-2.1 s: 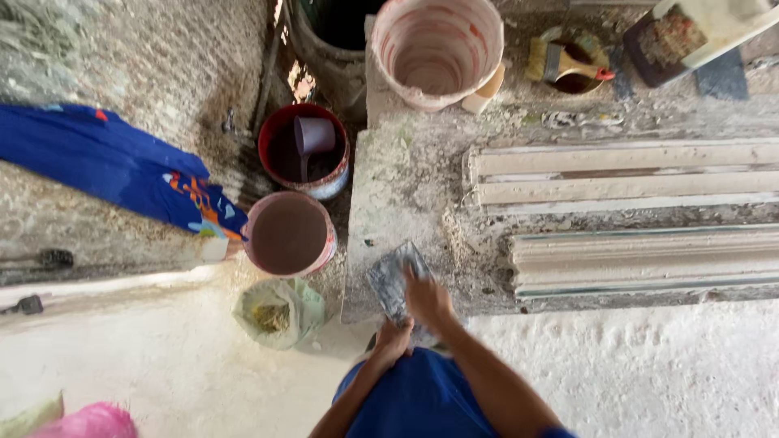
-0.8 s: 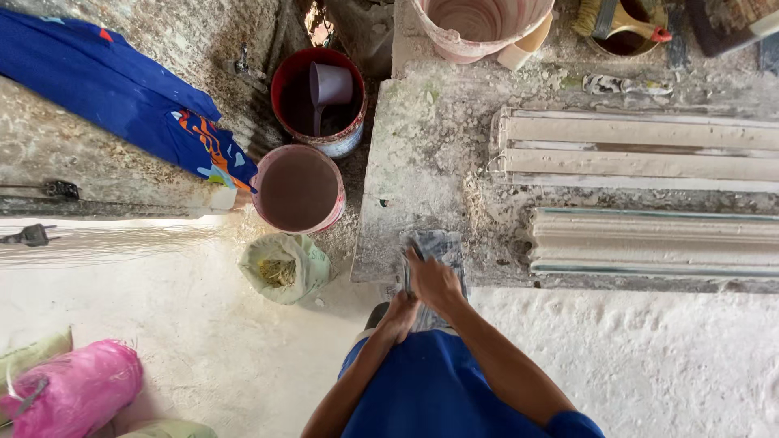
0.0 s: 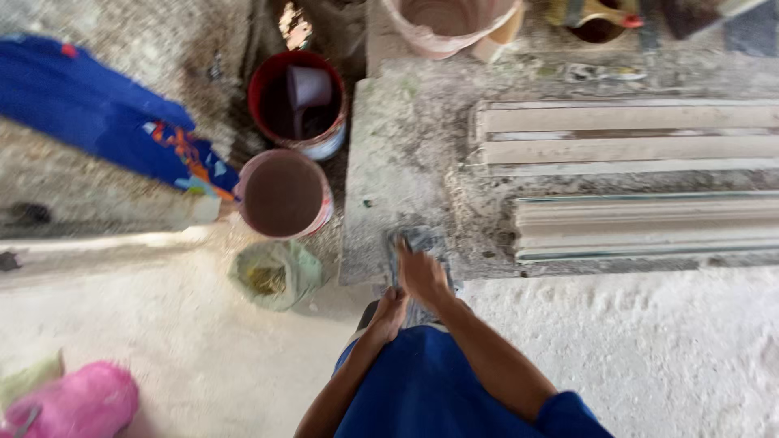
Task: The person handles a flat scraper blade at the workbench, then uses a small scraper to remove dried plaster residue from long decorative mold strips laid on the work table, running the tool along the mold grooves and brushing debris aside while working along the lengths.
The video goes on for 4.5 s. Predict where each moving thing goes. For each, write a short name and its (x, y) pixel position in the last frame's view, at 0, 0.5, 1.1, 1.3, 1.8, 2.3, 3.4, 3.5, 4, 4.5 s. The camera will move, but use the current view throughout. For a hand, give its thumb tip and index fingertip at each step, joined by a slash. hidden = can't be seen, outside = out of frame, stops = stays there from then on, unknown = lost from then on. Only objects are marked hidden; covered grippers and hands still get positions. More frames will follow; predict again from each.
flat rectangular gray scraper blade: (420, 262) (416, 270) (408, 272) (411, 270) (408, 239) (411, 251) (415, 252) (417, 252) (410, 256) (415, 250)
small red-handled scraper: (405, 247) (439, 289) (433, 252) (434, 281) (492, 237) (430, 260) (439, 265) (435, 270) (413, 229) (410, 265)
left hand: (408, 283)/(407, 292) (412, 280)/(410, 283) (403, 282)/(402, 284) (400, 282)/(399, 286) (430, 276)/(414, 243) (408, 285)/(375, 266) (416, 280)/(410, 301) (416, 280)/(411, 300) (414, 280)/(415, 294) (415, 281)/(416, 294)
right hand: (412, 277)/(411, 250) (434, 294)/(435, 264) (429, 280)/(428, 256) (428, 290)/(431, 258) (487, 249)/(501, 225) (426, 280)/(431, 254) (435, 280)/(438, 249) (432, 280)/(434, 252) (415, 253)/(417, 231) (404, 283)/(403, 248)

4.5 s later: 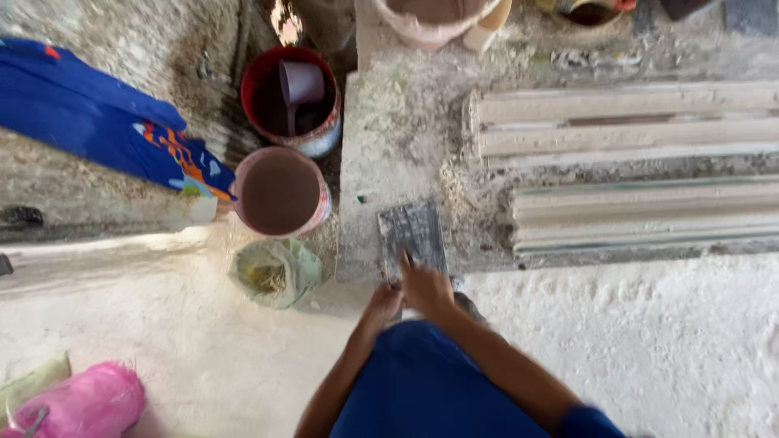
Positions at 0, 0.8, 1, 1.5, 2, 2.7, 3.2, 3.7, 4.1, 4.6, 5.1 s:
flat rectangular gray scraper blade: (413, 243) (389, 237) (396, 243) (414, 267) (434, 256) (434, 252) (427, 256) (425, 257) stops
small red-handled scraper: (408, 259) (426, 203) (411, 190) (434, 279) (437, 258) (424, 270) (438, 227) (447, 248) (457, 271) (457, 256) (456, 235)
left hand: (413, 275)/(414, 287) (374, 250)/(321, 237) (366, 249)/(344, 229) (392, 296)/(375, 288) (423, 290)/(420, 295) (426, 285)/(419, 287) (422, 291)/(418, 296) (419, 291)/(414, 297) stops
right hand: (402, 277)/(400, 242) (434, 238)/(435, 213) (441, 213)/(428, 191) (431, 297)/(433, 271) (438, 280)/(442, 246) (417, 260)/(419, 225) (436, 254)/(439, 232) (444, 264)/(450, 243) (447, 272)/(455, 246) (452, 272)/(458, 254) (451, 266)/(456, 245)

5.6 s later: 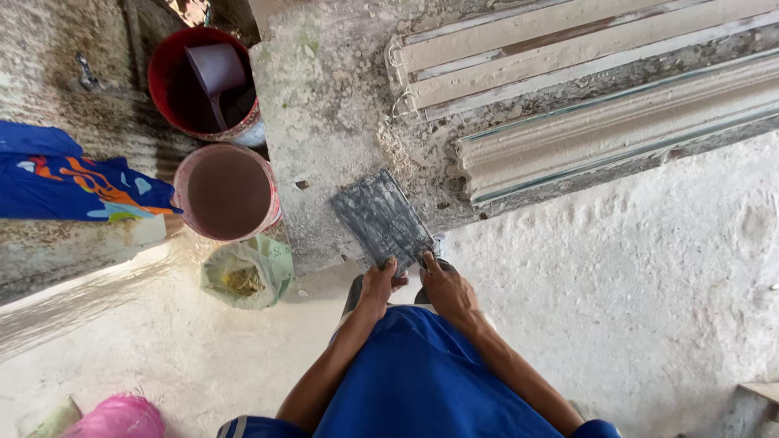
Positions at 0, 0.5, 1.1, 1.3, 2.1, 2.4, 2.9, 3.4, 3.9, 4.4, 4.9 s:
flat rectangular gray scraper blade: (382, 224) (380, 222) (347, 237) (330, 233) (322, 226) (310, 216) (289, 234) (314, 257) (334, 251) (435, 201) outside
small red-handled scraper: (426, 258) (407, 261) hidden hidden (327, 259) (307, 232) (298, 231) (302, 215) (392, 204) (517, 187) outside
left hand: (393, 256)/(396, 261) (387, 255)/(389, 257) (332, 278)/(330, 294) (317, 273)/(315, 289) (307, 262)/(309, 280) (299, 251)/(311, 261) (258, 260)/(264, 255) (308, 280)/(287, 246) (303, 276)/(289, 242) (420, 149)/(410, 153) (456, 97)/(448, 99)
right hand: (422, 265)/(424, 244) (403, 267)/(401, 241) (394, 246)/(393, 237) (369, 226)/(371, 218) (335, 256)/(339, 250) (323, 237)/(330, 236) (310, 234)/(316, 223) (304, 227)/(303, 221) (389, 219)/(399, 211) (497, 203)/(503, 204) outside

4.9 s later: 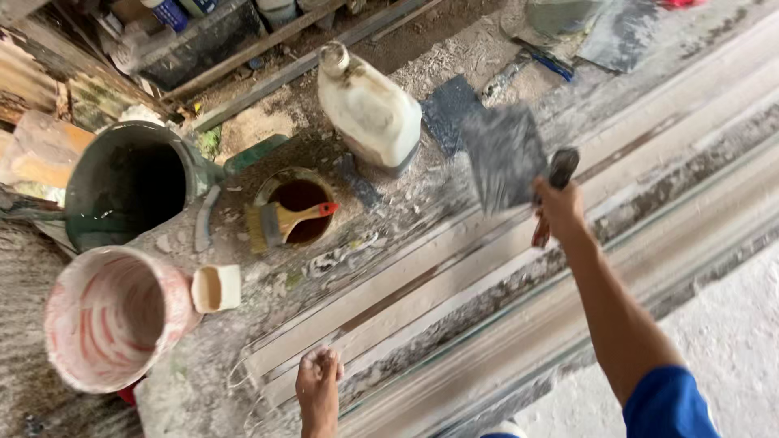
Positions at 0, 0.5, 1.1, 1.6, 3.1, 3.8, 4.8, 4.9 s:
flat rectangular gray scraper blade: (506, 158) (503, 96) stops
small red-handled scraper: (556, 183) (580, 95) (437, 373) (469, 409) (484, 410) (479, 428) (414, 432) (444, 418)
left hand: (332, 353)/(330, 351) (332, 409)/(329, 406) (341, 421)/(313, 414) outside outside (396, 426)/(380, 388) (396, 403)/(379, 366) (406, 397)/(391, 360)
right hand: (534, 177)/(537, 192) (562, 84)/(574, 88) (449, 390)/(429, 369) (471, 429)/(471, 411) (491, 429)/(468, 413) (483, 435)/(478, 412) (422, 417)/(438, 404) (451, 400)/(464, 388)

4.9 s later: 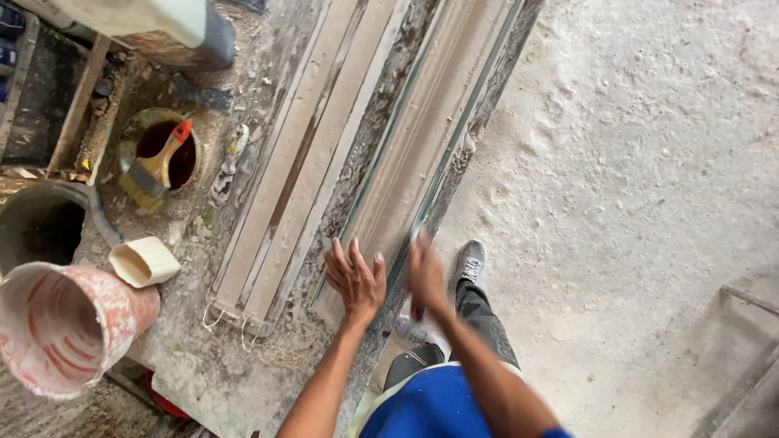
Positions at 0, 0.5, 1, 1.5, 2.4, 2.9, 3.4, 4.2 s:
small red-handled scraper: (419, 249) (432, 226) (450, 185) (487, 114) (468, 153) (462, 172) (469, 177) (462, 180)
left hand: (380, 255)/(351, 236) (417, 174)/(401, 139) (417, 177)/(401, 146) (421, 149)/(414, 122) (421, 164)/(411, 135) (423, 161)/(412, 135) (428, 163)/(416, 135) (460, 53)/(450, 34)
right hand: (414, 230)/(423, 217) (433, 219)/(423, 235) (453, 173)/(444, 189) (478, 101)/(482, 103) (478, 122)/(463, 142) (471, 145)/(463, 154) (464, 158)/(467, 153) (461, 180)/(466, 168)

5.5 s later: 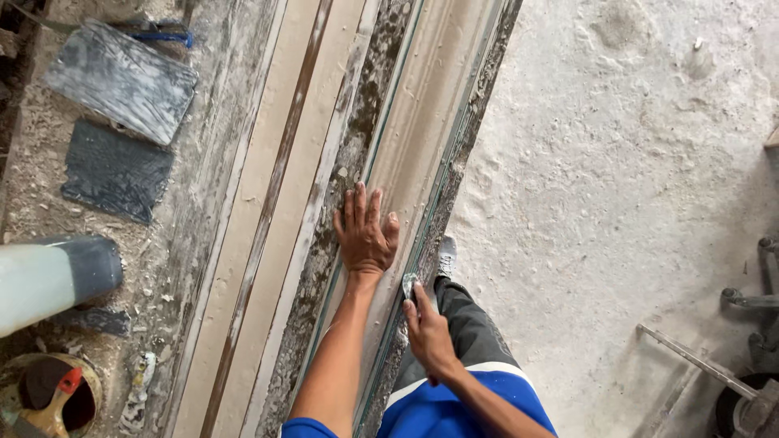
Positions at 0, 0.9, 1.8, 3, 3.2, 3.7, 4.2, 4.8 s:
small red-handled scraper: (413, 294) (504, 20) (500, 70) outside outside outside outside outside
left hand: (393, 216)/(376, 189) (437, 83)/(416, 60) (443, 87)/(422, 62) outside outside outside outside outside
right hand: (411, 286)/(421, 262) (489, 21)/(490, 19) (496, 54)/(490, 68) outside outside outside outside outside

